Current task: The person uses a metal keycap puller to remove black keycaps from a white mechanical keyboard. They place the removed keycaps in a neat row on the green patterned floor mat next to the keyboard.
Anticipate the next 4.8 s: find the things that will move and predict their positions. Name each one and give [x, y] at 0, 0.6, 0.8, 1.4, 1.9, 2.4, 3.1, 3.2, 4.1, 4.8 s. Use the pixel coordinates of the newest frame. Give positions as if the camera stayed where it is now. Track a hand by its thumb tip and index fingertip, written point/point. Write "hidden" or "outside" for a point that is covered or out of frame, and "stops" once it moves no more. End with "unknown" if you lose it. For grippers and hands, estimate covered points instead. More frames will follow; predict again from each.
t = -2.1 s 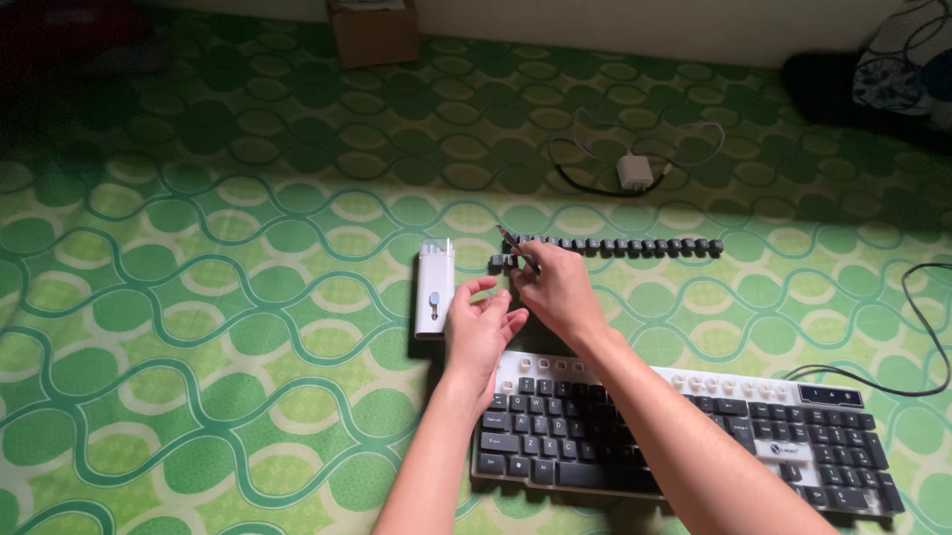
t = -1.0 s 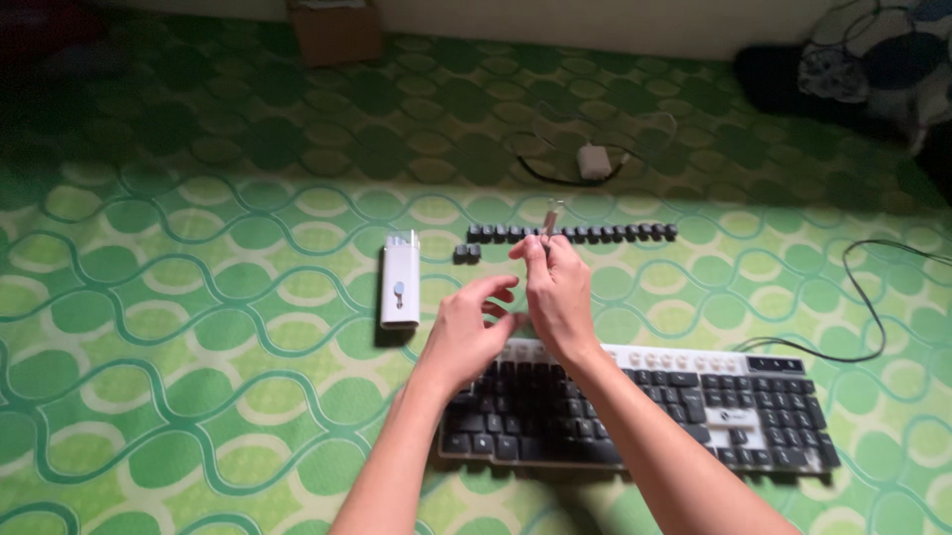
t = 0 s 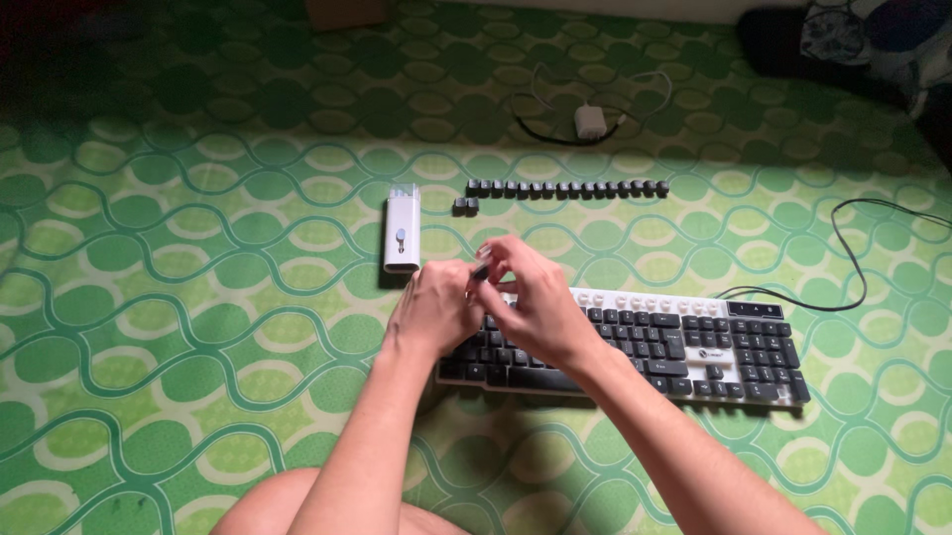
metal keycap puller: [480, 272] [494, 266] [506, 257] [505, 283] [520, 276] [542, 266] [566, 261] [566, 261] [578, 263] [505, 186]
black keycap: hidden hidden hidden hidden hidden [502, 293] [509, 266] [511, 264] [504, 246] [491, 203]
left hand: [474, 284]/[483, 278] [474, 306]/[475, 307] [477, 312]/[479, 308] [479, 314]/[487, 281] [483, 315]/[484, 297] [497, 304]/[490, 294] [503, 265]/[508, 253] [504, 263]/[508, 252] [497, 244]/[506, 234] [459, 236]/[458, 228]
right hand: [481, 279]/[481, 250] [489, 285]/[490, 251] [500, 282]/[496, 242] [503, 302]/[494, 275] [508, 291]/[508, 272] [529, 275]/[527, 261] [557, 262]/[557, 251] [558, 262]/[558, 251] [577, 239]/[567, 243] [492, 210]/[492, 188]

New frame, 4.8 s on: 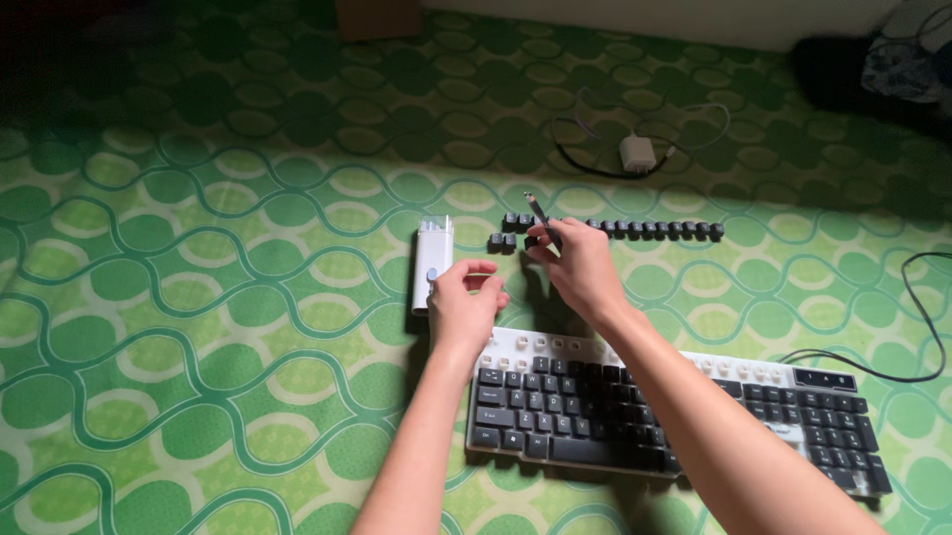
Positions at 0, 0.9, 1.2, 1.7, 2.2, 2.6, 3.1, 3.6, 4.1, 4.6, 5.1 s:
metal keycap puller: [547, 227] [570, 223] [625, 277] [605, 320] [571, 357] [595, 352] [639, 340] [645, 337] [627, 318] [592, 275] [562, 230]
black keycap: hidden hidden hidden hidden hidden [550, 373] [571, 335] [594, 337] [593, 330] [552, 285] [541, 244]
left hand: [496, 278]/[494, 269] [528, 308]/[533, 295] [534, 335]/[540, 323] [552, 384]/[551, 357] [544, 383]/[547, 366] [547, 377]/[538, 349] [572, 342]/[569, 323] [586, 329]/[599, 328] [584, 326]/[600, 303] [547, 282]/[545, 280] [509, 268]/[518, 279]
right hand: [532, 251]/[533, 228] [560, 231]/[558, 229] [606, 294]/[603, 264] [572, 324]/[595, 316] [553, 371]/[552, 353] [570, 367]/[570, 350] [625, 339]/[621, 325] [636, 337]/[627, 326] [650, 310]/[642, 307] [550, 297]/[554, 273] [544, 251]/[550, 233]

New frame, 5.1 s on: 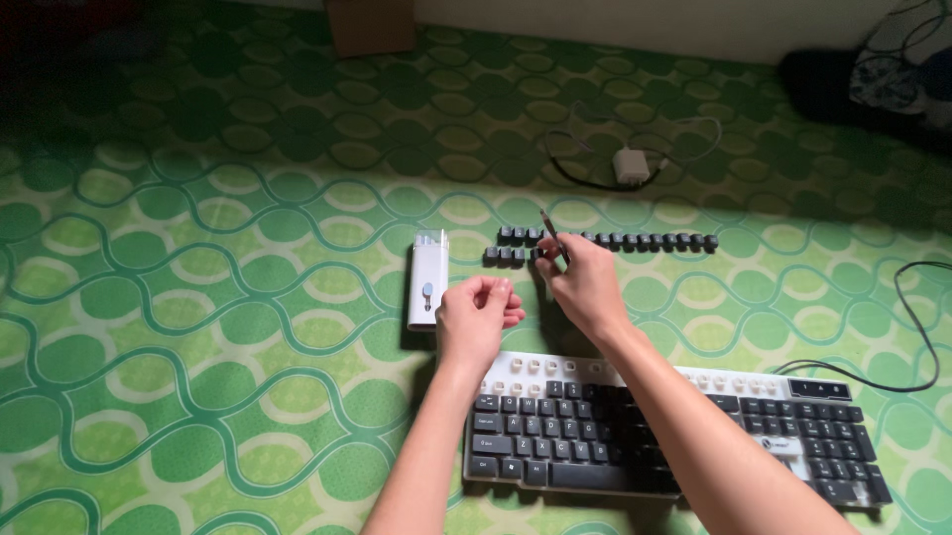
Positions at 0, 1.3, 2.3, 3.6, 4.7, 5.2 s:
metal keycap puller: [556, 241] [612, 298] [588, 374] [641, 344] [629, 339] [605, 307]
black keycap: hidden hidden hidden [569, 342] [584, 340] [576, 313]
left hand: [504, 280]/[513, 290] [575, 376]/[567, 353] [558, 403]/[566, 380] [571, 343]/[559, 334] [583, 330]/[577, 322] [560, 305]/[559, 312]
right hand: [538, 261]/[545, 244] [590, 293]/[582, 297] [575, 388]/[573, 374] [630, 345]/[618, 331] [637, 312]/[616, 334] [572, 328]/[578, 305]

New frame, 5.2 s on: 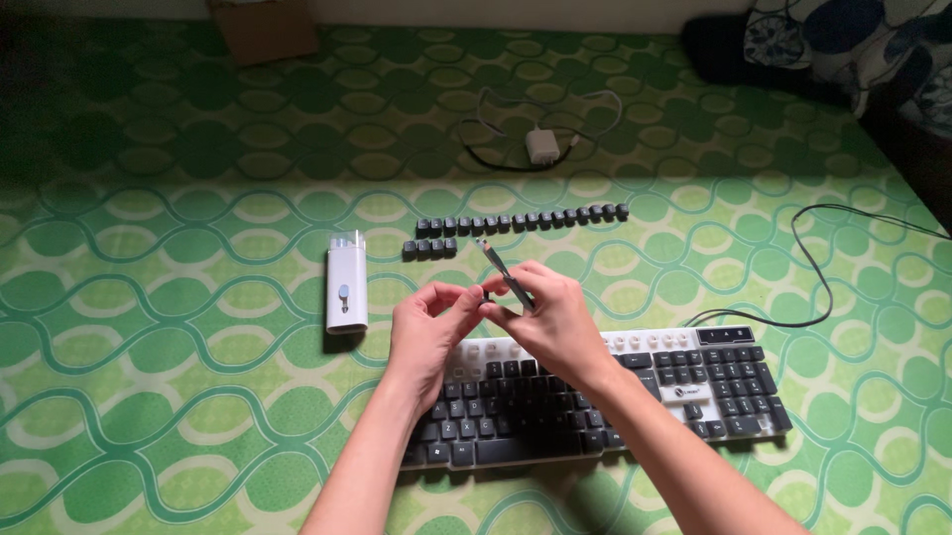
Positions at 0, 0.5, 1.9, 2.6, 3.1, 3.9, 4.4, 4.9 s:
metal keycap puller: [513, 285] [482, 233] [527, 312] [512, 353] [514, 365] [569, 317] [572, 316] [577, 315]
black keycap: [485, 296] [468, 245] stops
black keycap: hidden hidden hidden hidden hidden [499, 333] [515, 337] [540, 339]
left hand: [473, 290]/[476, 297] [443, 288]/[441, 270] [495, 378]/[486, 360] [494, 384]/[491, 369] [489, 382]/[489, 362] [502, 342]/[495, 332] [519, 342]/[513, 322] [532, 340]/[545, 319]
right hand: [484, 310]/[488, 287] [472, 253]/[473, 232] [507, 321]/[513, 301] [509, 368]/[512, 344] [500, 376]/[498, 351] [557, 318]/[548, 308] [566, 317]/[555, 308] [580, 310]/[569, 305]

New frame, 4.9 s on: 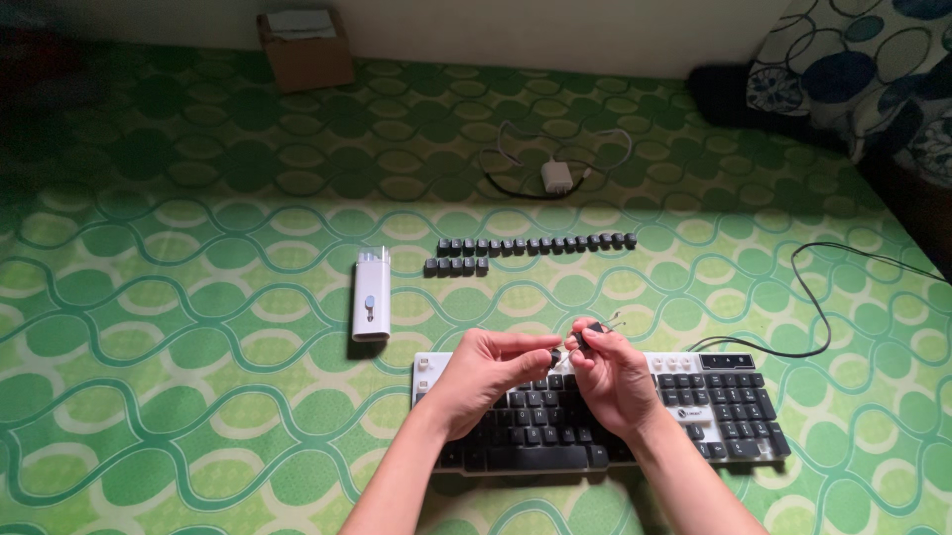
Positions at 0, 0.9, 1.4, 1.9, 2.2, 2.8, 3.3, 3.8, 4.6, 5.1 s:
metal keycap puller: [589, 336] [586, 333] [596, 326] [540, 309] [524, 259] [500, 258] [541, 240] [573, 316] [544, 369] [561, 368]
black keycap: [553, 355] [548, 349] [531, 333] [506, 319] [500, 270] stops
left hand: [546, 356]/[559, 338] [552, 358]/[554, 336] [519, 325]/[533, 322] [500, 314]/[498, 317] [470, 299]/[468, 299] [463, 303]/[464, 299] [460, 303]/[464, 300] [536, 385]/[535, 353] [522, 401]/[523, 378] [524, 392]/[513, 369]
right hand: [591, 331]/[581, 326] [589, 329]/[580, 323] [590, 312]/[579, 313] [508, 333]/[511, 311] [508, 276]/[509, 262] [502, 270]/[500, 248] [542, 256]/[539, 246] [564, 327]/[556, 311] [541, 381]/[538, 363] [552, 376]/[547, 361]

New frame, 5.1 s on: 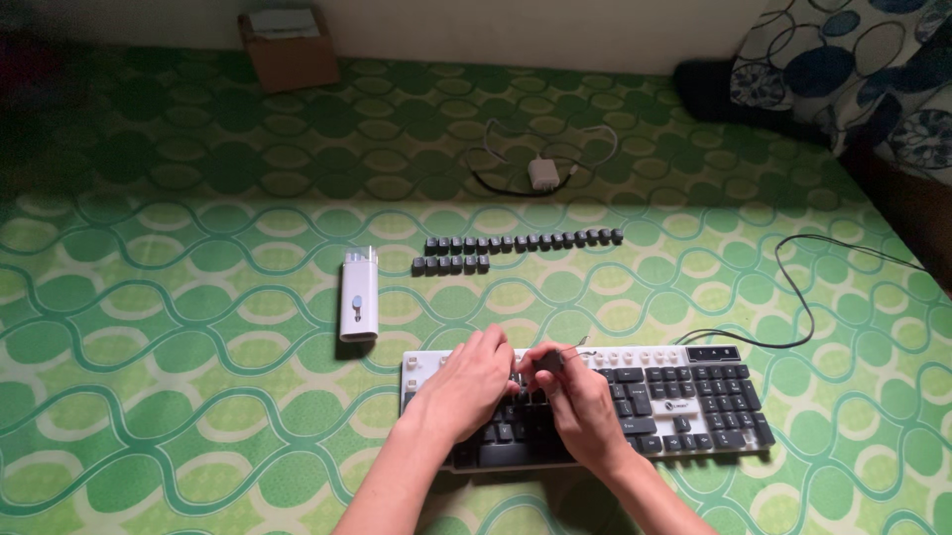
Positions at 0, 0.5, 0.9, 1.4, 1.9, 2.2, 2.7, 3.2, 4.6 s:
metal keycap puller: [549, 361] [582, 340] [582, 343] [573, 354] [597, 332] [541, 315] [517, 244] [516, 247] [567, 341]
black keycap: hidden [521, 340] [524, 341] [540, 361] [511, 334] [499, 322] [504, 265] stops
left hand: [513, 387]/[502, 364] [524, 346]/[520, 335] [524, 348]/[527, 332] [533, 364]/[539, 349] [507, 325]/[516, 321] [493, 315]/[496, 314] [477, 326]/[477, 317] [476, 326]/[477, 320] [532, 393]/[530, 369]
right hand: [540, 369]/[534, 354] [579, 344]/[570, 329] [579, 349]/[572, 333] [570, 359]/[561, 347] [600, 306]/[585, 314] [502, 344]/[504, 313] [504, 267]/[508, 252] [501, 265]/[504, 247] [546, 353]/[551, 342]

